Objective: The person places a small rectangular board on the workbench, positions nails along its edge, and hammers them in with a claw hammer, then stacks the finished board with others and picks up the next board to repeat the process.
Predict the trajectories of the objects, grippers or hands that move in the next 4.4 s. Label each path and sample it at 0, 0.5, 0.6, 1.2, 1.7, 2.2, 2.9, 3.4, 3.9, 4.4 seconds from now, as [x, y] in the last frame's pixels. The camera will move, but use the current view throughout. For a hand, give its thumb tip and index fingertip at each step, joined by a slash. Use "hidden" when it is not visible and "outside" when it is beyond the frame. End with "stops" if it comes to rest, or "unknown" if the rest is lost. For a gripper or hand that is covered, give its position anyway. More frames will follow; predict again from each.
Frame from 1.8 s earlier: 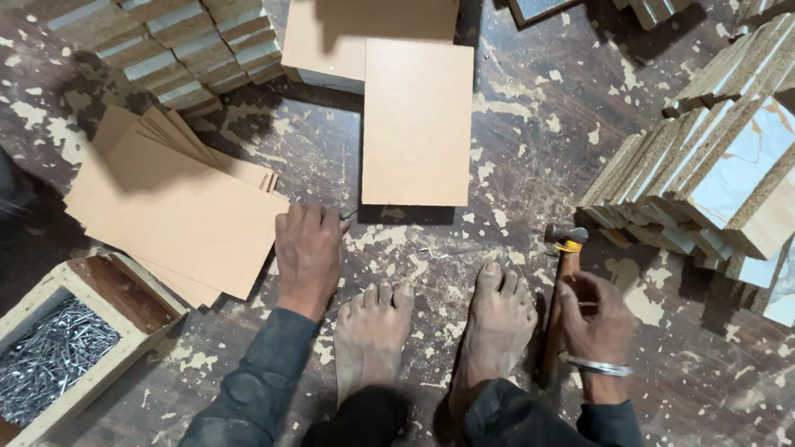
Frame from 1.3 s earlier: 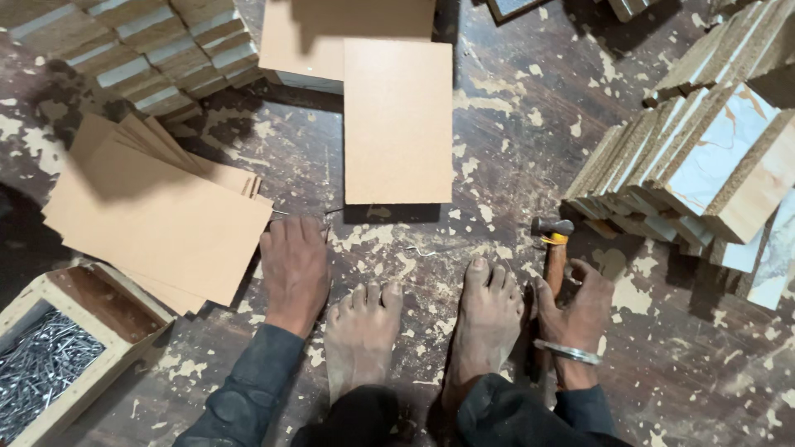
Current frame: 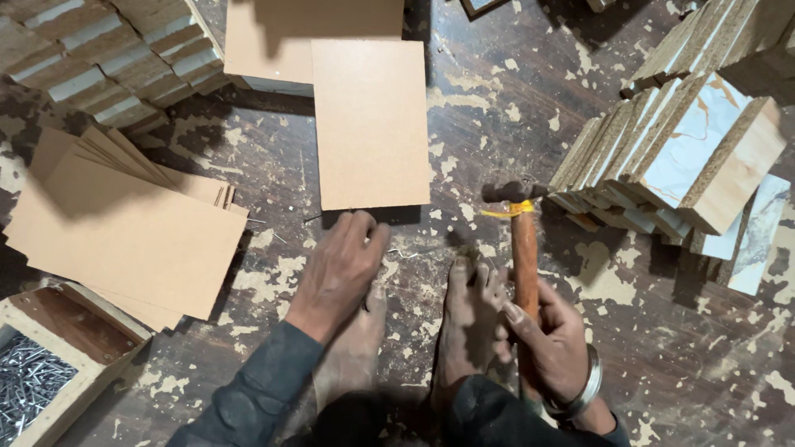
hammer with wooden handle and yellow band: [525, 273] [512, 271] [506, 269] [478, 261] [492, 253] [521, 222] [521, 222] [521, 222] [521, 222] [522, 237]
left hand: [370, 242]/[376, 233] [408, 218]/[407, 207] [415, 214]/[416, 200] [411, 200]/[409, 193] [409, 201]/[410, 195] [329, 218]/[319, 183] [318, 219]/[333, 196] [316, 214]/[327, 197] [309, 214]/[326, 199] [308, 217]/[325, 199]
right hand: [513, 306]/[504, 286] [506, 323]/[499, 324] [503, 315]/[503, 321] [489, 304]/[499, 298] [495, 297]/[496, 302] [477, 234]/[494, 208] [429, 205]/[440, 200] [429, 202]/[441, 204] [436, 216]/[448, 199] [518, 297]/[519, 279]

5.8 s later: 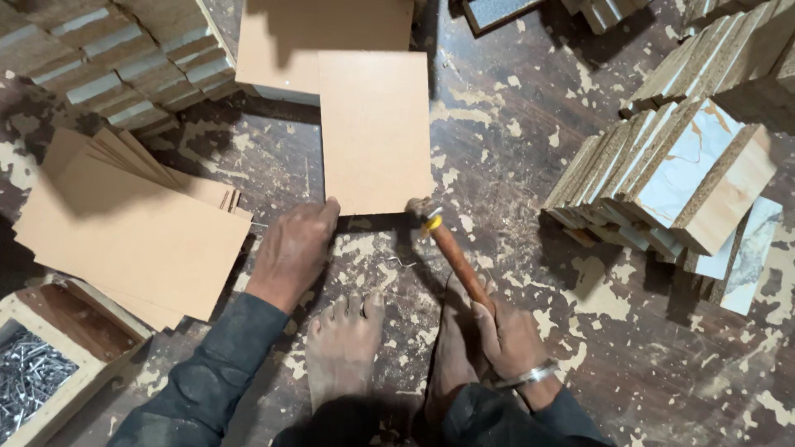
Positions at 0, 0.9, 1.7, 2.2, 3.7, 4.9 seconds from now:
hammer with wooden handle and yellow band: [460, 264] [513, 249] [517, 243] [517, 243] [517, 240] [520, 246]
left hand: [310, 220]/[328, 206] [326, 222]/[331, 209] [324, 222]/[336, 203] [300, 241]/[290, 221] [291, 245]/[282, 237] [336, 244]/[340, 223]
right hand: [492, 313]/[487, 323] [514, 277]/[521, 276] [426, 214]/[439, 206] [511, 273]/[535, 253] [505, 286]/[523, 273] [509, 283]/[501, 269]

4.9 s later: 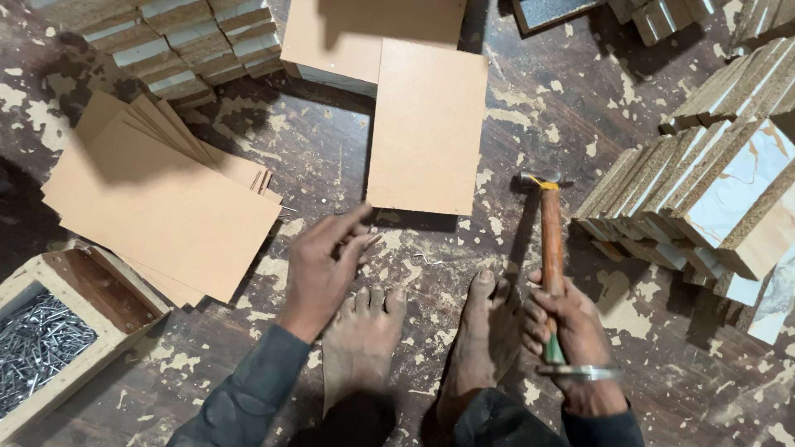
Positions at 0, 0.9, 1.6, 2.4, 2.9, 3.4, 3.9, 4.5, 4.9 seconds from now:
hammer with wooden handle and yellow band: [551, 255] [452, 262] [458, 264] [455, 249] [467, 266] [443, 252] [454, 244] [537, 280] [636, 280]
small tan rectangular board: [427, 127] [428, 125] [428, 124] [422, 120] [422, 120] [422, 119] [429, 120] [440, 119] [488, 252]
small steel nail: [371, 238] hidden [391, 204] [389, 203] [389, 203] hidden hidden hidden hidden
left hand: [364, 237]/[369, 215] [379, 204]/[381, 192] [387, 206]/[382, 193] [367, 212]/[373, 192] [364, 212]/[376, 193] [372, 210]/[370, 190] [372, 211]/[365, 177] [405, 192]/[395, 183] [399, 223]/[407, 217]
right hand: [535, 292]/[527, 277] [472, 312]/[477, 288] [483, 318]/[488, 301] [484, 312]/[489, 294] [479, 305]/[486, 298] [475, 304]/[487, 281] [478, 301]/[485, 285] [526, 312]/[514, 326] [566, 305]/[601, 271]

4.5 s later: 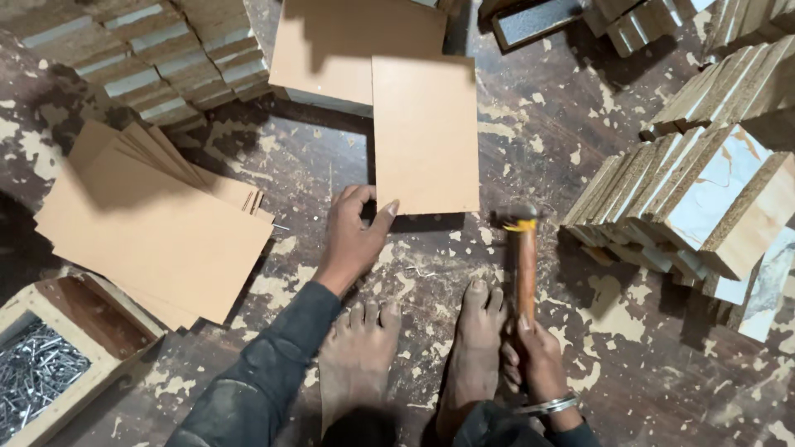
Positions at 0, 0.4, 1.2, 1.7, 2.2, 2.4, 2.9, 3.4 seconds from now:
hammer with wooden handle and yellow band: [525, 288] [610, 287] stops
small tan rectangular board: [426, 134] [475, 262] [456, 200] [471, 202] [487, 195] [479, 172] [462, 176] [463, 174]
beige laminated particleboard strip: [754, 217] [754, 217] [754, 217] [754, 217] [762, 320] [551, 327] [449, 256] [447, 252]
left hand: [395, 206]/[385, 198] [388, 238]/[396, 231] [416, 258]/[419, 246] [437, 258]/[440, 256] [428, 228]/[437, 243] [420, 205]/[429, 222] [410, 217]/[411, 220] [408, 246]/[406, 223]
right hand: [521, 320]/[509, 334] [558, 311]/[590, 276] [496, 252]/[500, 236] [695, 256]/[755, 260] [751, 399]/[736, 383] [601, 367]/[592, 353] [507, 254]/[503, 243] [490, 270]/[506, 255]

